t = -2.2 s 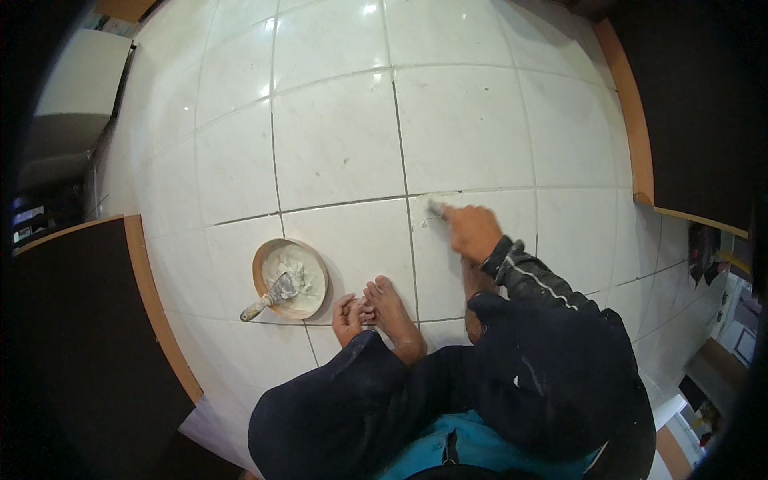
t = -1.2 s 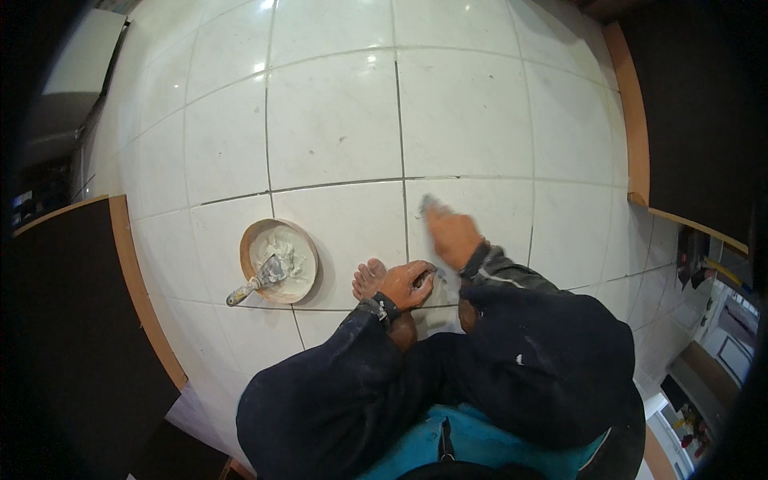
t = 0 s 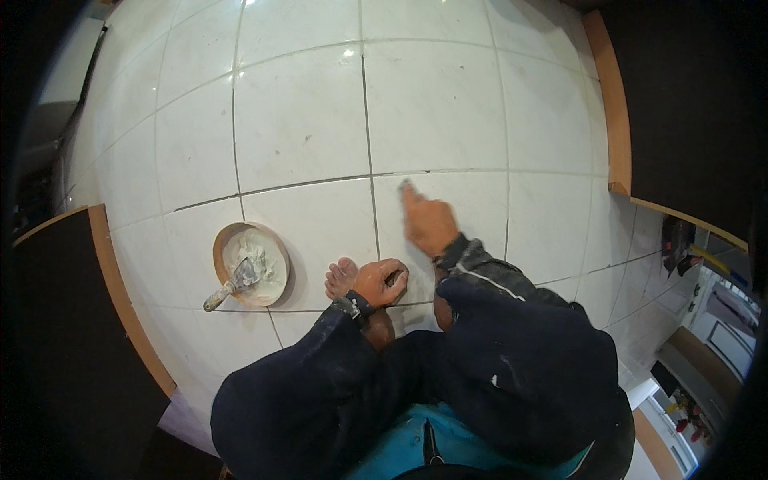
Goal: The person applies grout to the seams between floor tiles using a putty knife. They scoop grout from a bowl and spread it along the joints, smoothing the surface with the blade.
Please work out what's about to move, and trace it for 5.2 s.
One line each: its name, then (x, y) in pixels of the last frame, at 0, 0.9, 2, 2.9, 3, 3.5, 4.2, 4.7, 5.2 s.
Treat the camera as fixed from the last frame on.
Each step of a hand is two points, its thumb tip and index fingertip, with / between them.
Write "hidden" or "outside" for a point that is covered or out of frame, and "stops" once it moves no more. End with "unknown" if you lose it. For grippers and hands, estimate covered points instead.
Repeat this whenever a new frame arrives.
flat rectangular grout scraper: (407, 190) (434, 165) (447, 162) (448, 181) (430, 195) (405, 175) (369, 66) (364, 40) (375, 119)
left hand: (405, 275)/(402, 271) (404, 272)/(403, 269) (402, 270)/(401, 267) (399, 273)/(400, 268) (399, 273)/(400, 269) (391, 276)/(389, 272) (384, 277)/(383, 273) (355, 276)/(359, 275) (359, 273)/(354, 269)
right hand: (411, 218)/(409, 187) (444, 187)/(432, 162) (448, 182)/(453, 170) (447, 192)/(449, 181) (435, 209)/(436, 194) (413, 171)/(407, 153) (394, 67)/(365, 68) (396, 45)/(371, 44) (406, 120)/(382, 117)

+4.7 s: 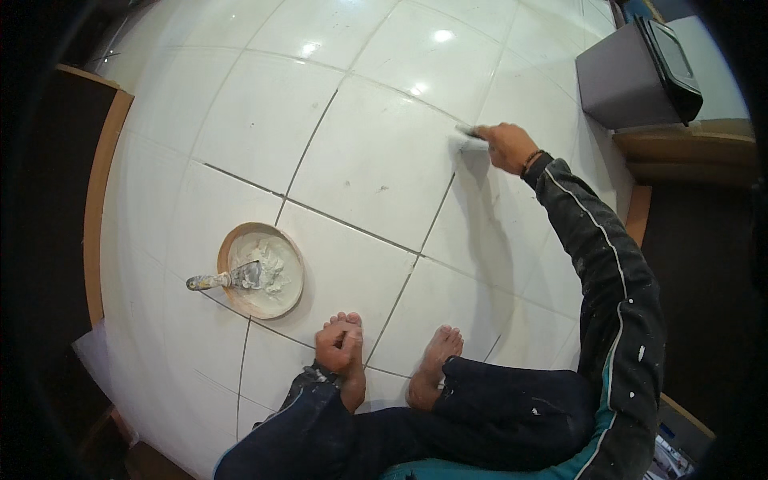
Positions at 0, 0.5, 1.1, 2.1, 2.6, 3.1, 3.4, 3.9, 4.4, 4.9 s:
flat rectangular grout scraper: (470, 132) (442, 206) (460, 189) (433, 209) (439, 188) (451, 195) (435, 163) (418, 250) (452, 211) (431, 188)
round tan bowl of grout: (260, 270) (260, 270) (259, 274) (298, 276) stops
left hand: (355, 332)/(358, 332) (350, 327)/(348, 321) (349, 328)/(347, 321) (309, 329)/(291, 320) (280, 339)/(261, 325) (273, 335)/(250, 319) (281, 339)/(260, 325) (263, 330)/(241, 315) (269, 338)/(247, 322) (279, 336)/(258, 320)
right hand: (493, 153)/(473, 139) (468, 222)/(449, 208) (488, 210)/(460, 198) (464, 222)/(441, 210) (462, 205)/(438, 197) (483, 201)/(465, 192) (459, 183)/(446, 166) (447, 260)/(432, 248) (473, 215)/(451, 211) (456, 209)/(438, 193)

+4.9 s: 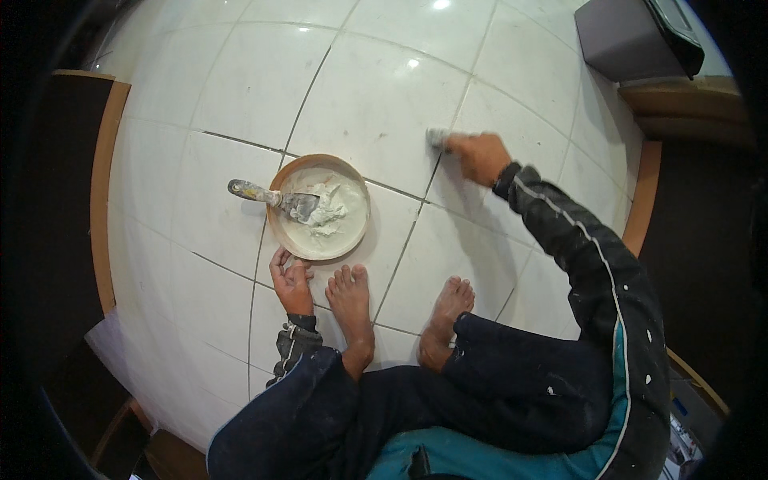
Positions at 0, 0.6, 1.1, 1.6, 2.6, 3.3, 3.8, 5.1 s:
flat rectangular grout scraper: (438, 139) (452, 176) (454, 180) (453, 188) (445, 190) (398, 210) (406, 226) (430, 110)
round tan bowl of grout: (318, 208) (326, 210) (335, 210) stops
putty knife with yellow-grey handle: (274, 198) (274, 198) (288, 185) (291, 244) (328, 252) (327, 261) (333, 265) (217, 267)
left hand: (296, 263)/(282, 249) (298, 254)/(282, 237) (275, 176)/(248, 154) (294, 250)/(283, 243) (333, 258)/(325, 258) (332, 273)/(323, 250) (319, 280)/(326, 256) (308, 254)/(300, 246)
right hand: (463, 160)/(445, 144) (466, 175)/(455, 159) (468, 176)/(452, 162) (467, 182)/(453, 169) (459, 186)/(445, 175) (417, 204)/(402, 192) (423, 219)/(402, 206) (457, 132)/(441, 116)

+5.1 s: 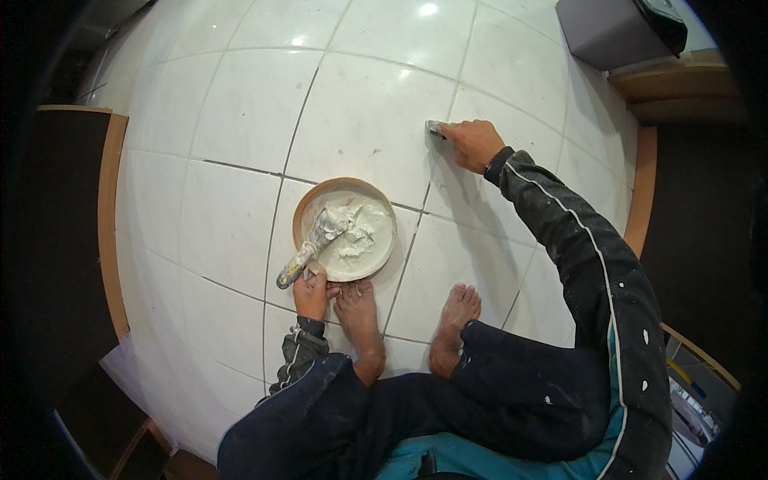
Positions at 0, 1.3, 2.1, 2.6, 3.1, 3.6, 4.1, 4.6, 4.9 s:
flat rectangular grout scraper: (436, 128) (443, 117) (438, 197) (426, 182) (424, 203) (438, 203) (456, 218) (480, 193) (432, 158)
round tan bowl of grout: (344, 230) (243, 245) stops
left hand: (322, 268)/(316, 260) (388, 325)/(387, 293) (403, 331)/(410, 316) (401, 327)/(407, 315) (400, 323)/(406, 312) (399, 322)/(405, 316) (397, 318)/(400, 311) (399, 319)/(403, 311) (388, 317)/(392, 306)
right hand: (463, 149)/(446, 134) (468, 132)/(450, 118) (455, 210)/(435, 204) (445, 199)/(432, 183) (441, 223)/(420, 211) (463, 214)/(444, 212) (472, 228)/(469, 230) (497, 201)/(479, 188) (451, 176)/(435, 159)

